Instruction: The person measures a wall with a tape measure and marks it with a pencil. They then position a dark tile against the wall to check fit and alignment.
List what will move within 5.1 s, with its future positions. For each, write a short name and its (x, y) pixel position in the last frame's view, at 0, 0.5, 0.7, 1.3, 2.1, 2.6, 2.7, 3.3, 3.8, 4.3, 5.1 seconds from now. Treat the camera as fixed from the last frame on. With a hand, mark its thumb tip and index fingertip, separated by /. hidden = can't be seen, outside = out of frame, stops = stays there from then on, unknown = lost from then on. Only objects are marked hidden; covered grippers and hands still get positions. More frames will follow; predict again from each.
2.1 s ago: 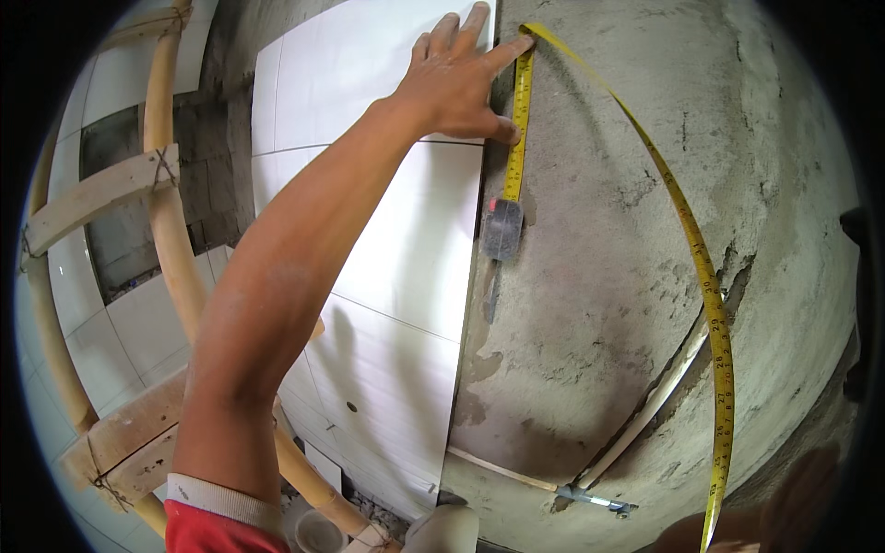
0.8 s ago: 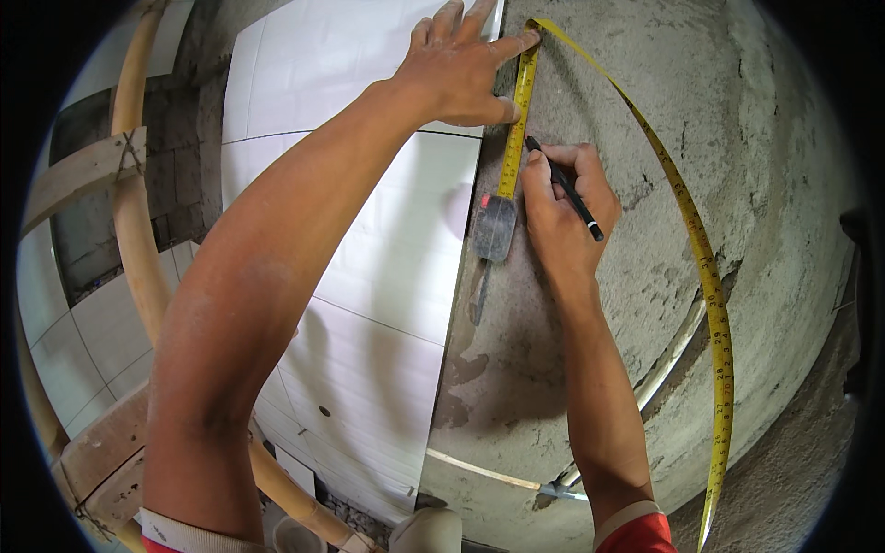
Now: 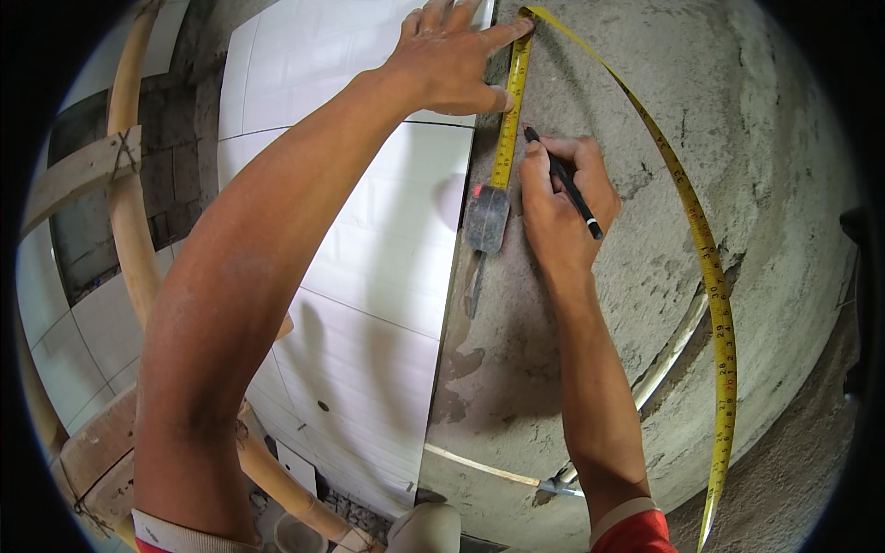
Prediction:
yellow tape measure: (485, 218) (486, 218) (484, 218) (490, 206) outside outside outside outside outside outside outside
black pencil: (564, 182) (571, 194) (537, 238) (508, 224) outside outside hidden hidden hidden hidden outside
left hand: (492, 101)/(517, 21) (493, 102)/(516, 23) (492, 101)/(514, 22) (510, 76)/(524, 23) (490, 255)/(493, 262) (441, 458)/(449, 454) (444, 473)/(450, 469) outside (410, 459)/(417, 466) (358, 509)/(356, 492) outside
right hand: (540, 154)/(548, 153) (545, 159)/(553, 153) (488, 194)/(529, 171) (480, 212)/(518, 184) outside/(481, 537) outside outside outside outside outside outside

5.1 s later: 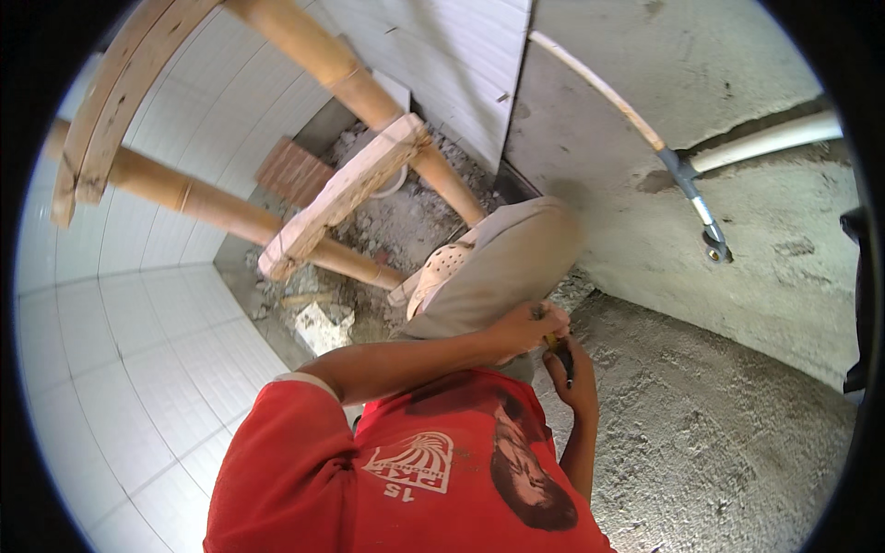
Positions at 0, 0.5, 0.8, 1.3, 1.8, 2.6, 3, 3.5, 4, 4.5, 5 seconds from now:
yellow tape measure: (557, 347) (554, 313) (552, 291) (548, 261) (422, 5) hidden hidden hidden hidden (157, 72) (155, 77)
black pencil: (568, 369) hidden hidden hidden outside outside hidden hidden hidden hidden hidden
bamboo ladder with wooden rungs: (138, 76) (138, 76) (261, 196) (221, 155) (193, 59) (304, 111) (321, 260) (242, 252) (193, 249) (102, 126) (92, 130)
left hand: (563, 318)/(564, 319) (215, 199)/(183, 215) (210, 176)/(202, 185) (218, 185)/(203, 189) (194, 165)/(196, 160) (171, 184)/(165, 181) (100, 250)/(103, 238) unknown
right hand: (550, 356)/(558, 337) (620, 357)/(623, 346) (617, 366)/(615, 358) (548, 251)/(545, 253) outside outside outside unknown

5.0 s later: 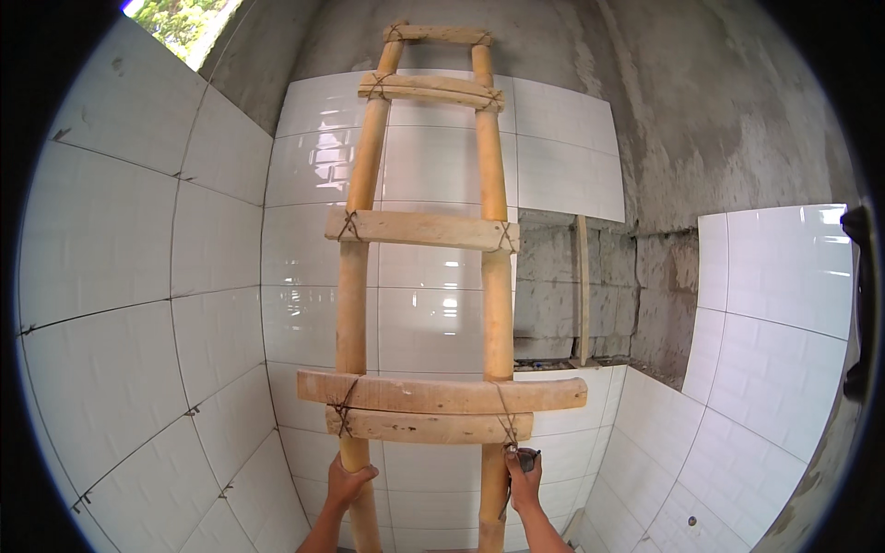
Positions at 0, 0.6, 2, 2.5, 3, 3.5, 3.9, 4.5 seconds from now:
yellow tape measure: (526, 459) outside outside outside hidden hidden hidden outside
bamboo ladder with wooden rungs: (431, 394) (491, 390) stops
left hand: (375, 469)/(363, 457) (450, 526)/(462, 504) outside outside outside unknown
right hand: (509, 455)/(519, 453) outside outside outside unknown

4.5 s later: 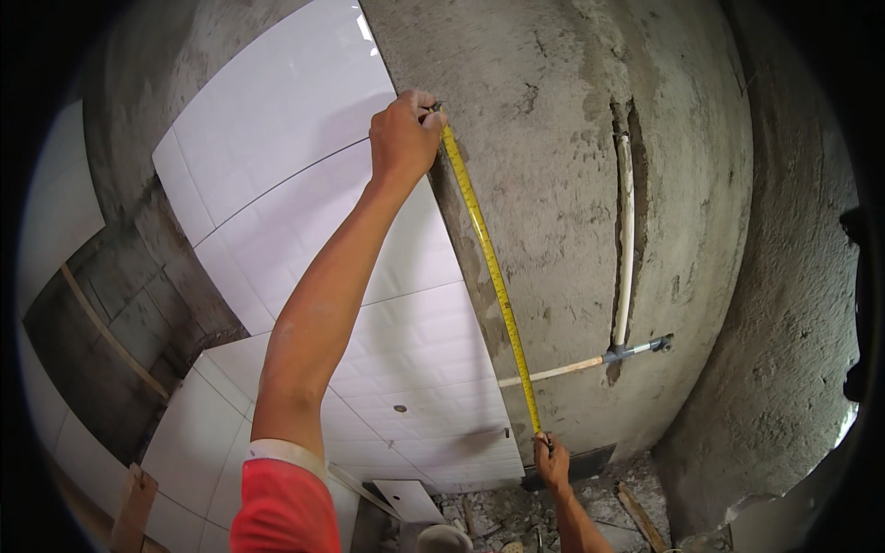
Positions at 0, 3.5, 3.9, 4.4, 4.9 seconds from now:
yellow tape measure: (542, 441) (543, 426) (533, 434) (529, 429) (528, 423)
black pencil: hidden (526, 436) (526, 433) (531, 423) (531, 415)
left hand: (439, 116)/(429, 104) (483, 290)/(466, 273) (522, 381)/(519, 353) (513, 406)/(534, 384) (519, 407)/(535, 384)
right hand: (541, 440)/(541, 446) (521, 430)/(524, 440) (521, 429)/(527, 435) (524, 423)/(532, 426) (525, 415)/(532, 422)

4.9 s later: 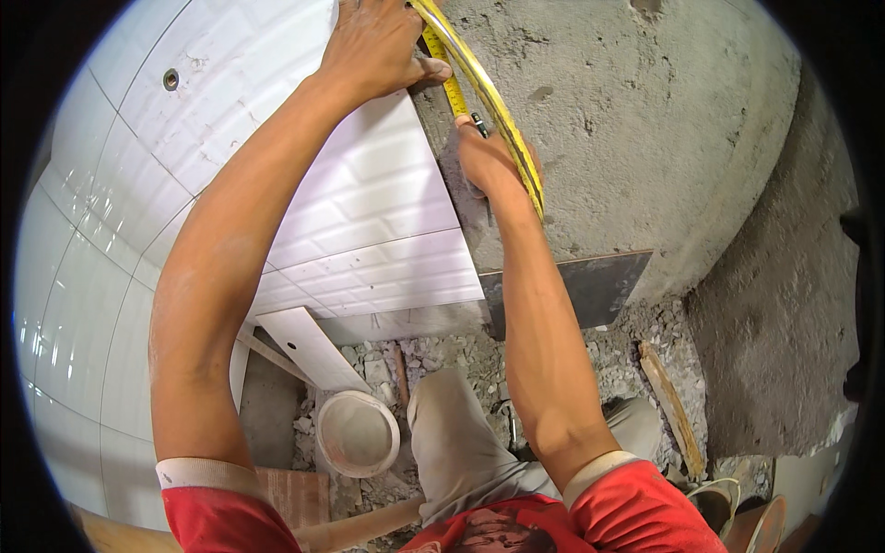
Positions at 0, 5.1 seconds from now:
yellow tape measure: (466, 123) (499, 303)
black pencil: (480, 126) (509, 306)
right hand: (462, 116)/(486, 154) (497, 291)/(512, 300)

